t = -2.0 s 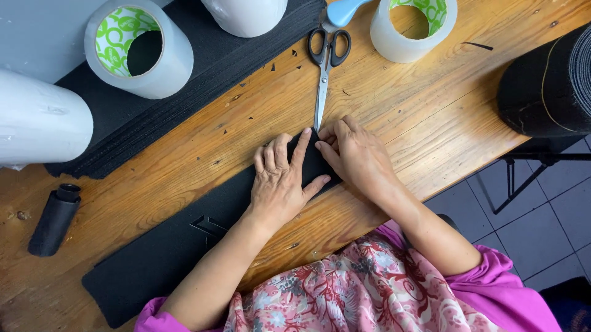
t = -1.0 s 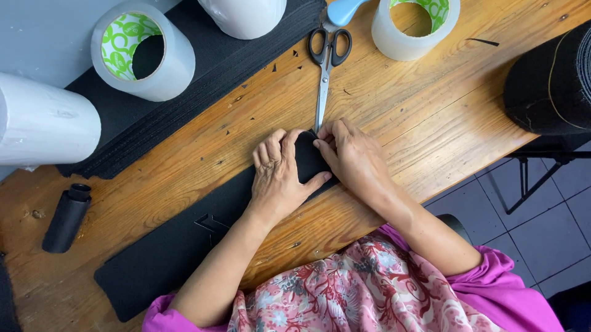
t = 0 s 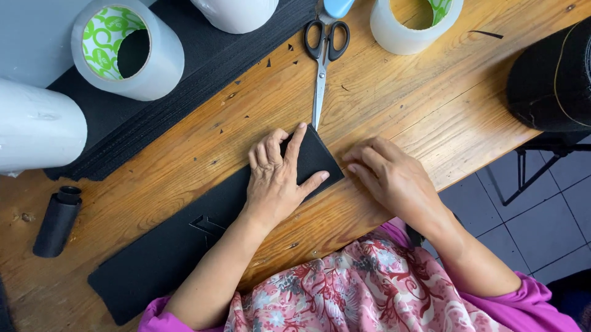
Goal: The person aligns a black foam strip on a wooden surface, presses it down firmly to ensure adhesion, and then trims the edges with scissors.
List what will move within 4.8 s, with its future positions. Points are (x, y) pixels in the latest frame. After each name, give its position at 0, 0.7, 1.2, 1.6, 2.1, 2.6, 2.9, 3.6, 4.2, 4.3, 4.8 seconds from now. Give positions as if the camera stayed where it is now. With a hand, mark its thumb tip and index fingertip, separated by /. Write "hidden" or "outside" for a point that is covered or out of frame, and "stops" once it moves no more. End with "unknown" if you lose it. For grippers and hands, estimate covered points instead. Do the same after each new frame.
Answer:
black foam strip: (220, 212) (218, 215) (220, 217) (222, 216) (261, 219) (258, 210) stops
left hand: (328, 177)/(302, 124) (329, 174)/(300, 127) (329, 179)/(296, 125) (325, 181)/(297, 129) (303, 156)/(297, 132) (307, 136)/(307, 124) (310, 142)/(303, 137) (317, 141)/(312, 137) (313, 141)/(310, 139) (315, 144)/(311, 140) (315, 140)/(317, 129)
right hand: (345, 167)/(349, 158) (319, 87)/(310, 87) (313, 143)/(318, 124) (308, 140)/(316, 135) (307, 139)/(312, 138) (307, 138)/(313, 134) (307, 139)/(308, 129) (336, 170)/(342, 164) (334, 172)/(342, 166) stops

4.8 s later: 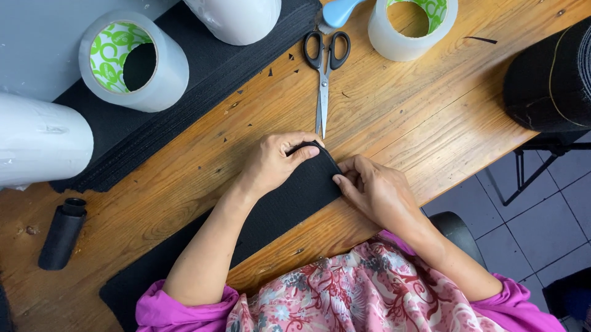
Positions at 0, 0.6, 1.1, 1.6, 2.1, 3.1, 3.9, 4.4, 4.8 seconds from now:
black-handled scissors: (323, 78) (323, 78) (323, 78) (323, 78) (323, 78) (323, 78) (315, 85) (361, 89) (407, 204)
left hand: (319, 147)/(320, 137) (318, 166)/(317, 150) (320, 160)/(329, 148) (320, 161)/(328, 150) (320, 171)/(326, 154) (320, 167)/(327, 164) stops
right hand: (339, 181)/(344, 172) (343, 183)/(348, 173) (343, 183)/(343, 171) (346, 184)/(342, 173) (343, 185)/(344, 173) (364, 164)/(355, 160) (358, 65)/(325, 55) (379, 115)/(390, 98) (429, 243)/(412, 250)

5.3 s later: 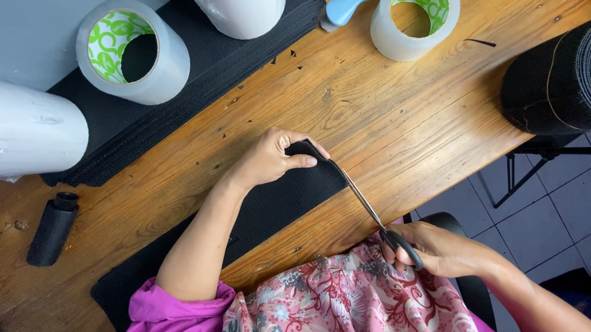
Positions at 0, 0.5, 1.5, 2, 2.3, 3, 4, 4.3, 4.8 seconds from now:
black-handled scissors: (376, 219) (370, 213) (363, 210) stops
left hand: (317, 162)/(328, 157) (317, 162)/(329, 154) (318, 161)/(330, 152) (317, 160)/(328, 124) stops
right hand: (399, 253)/(391, 264) (390, 243)/(383, 257) (377, 237)/(374, 254) (376, 241)/(376, 254) (376, 239)/(377, 254) (371, 239)/(378, 250) (370, 237)/(379, 251) (373, 239)/(375, 252) (377, 235)/(366, 252)

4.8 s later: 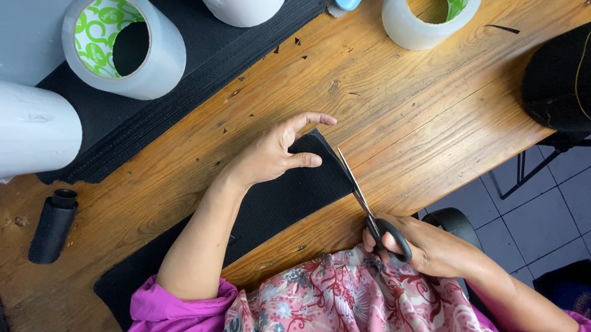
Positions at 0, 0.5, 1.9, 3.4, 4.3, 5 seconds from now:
right hand: (385, 238)/(371, 252) (380, 235)/(377, 253) (390, 236)/(391, 250) (394, 240)/(379, 261) (394, 242)/(381, 260) (391, 237)/(383, 256)

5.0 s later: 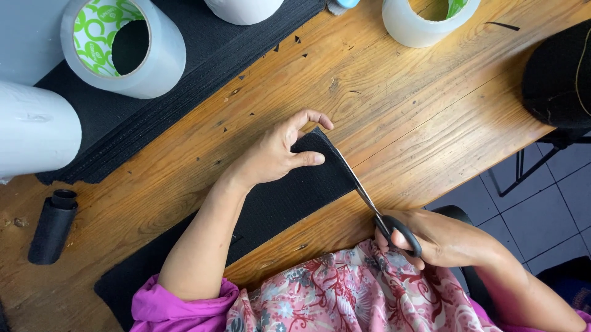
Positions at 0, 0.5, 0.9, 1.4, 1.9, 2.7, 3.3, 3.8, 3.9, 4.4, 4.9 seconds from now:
right hand: (393, 235)/(385, 254) (390, 229)/(384, 249) (394, 228)/(380, 252) (389, 227)/(380, 249) (400, 220)/(380, 254) (392, 228)/(381, 250) (385, 230)/(384, 249) (385, 233)/(387, 248) (384, 233)/(388, 247) stops

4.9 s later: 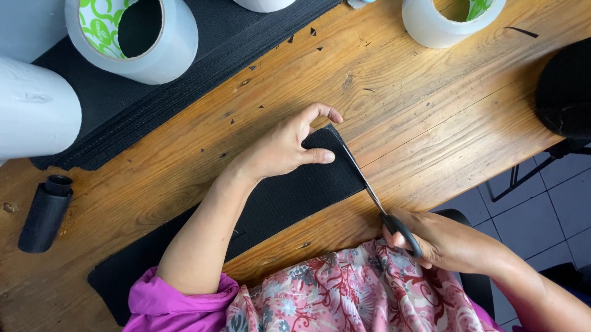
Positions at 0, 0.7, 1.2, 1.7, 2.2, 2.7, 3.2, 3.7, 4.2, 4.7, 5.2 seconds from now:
left hand: (333, 157)/(338, 124) (334, 156)/(338, 122) (334, 155)/(339, 123) (334, 155)/(339, 125) (333, 155)/(338, 125) (332, 156)/(336, 127) (332, 157)/(336, 127) (332, 157)/(337, 126) (331, 158)/(337, 126) (331, 157)/(337, 127) (334, 158)/(328, 151)
right hand: (392, 238)/(399, 247) (395, 234)/(396, 246) (394, 233)/(392, 246) (403, 231)/(385, 248) (399, 229)/(387, 246) (395, 231)/(390, 247) (393, 236)/(392, 247) (391, 229)/(394, 241) (388, 233)/(396, 242) (387, 226)/(392, 235) (384, 226)/(391, 234)

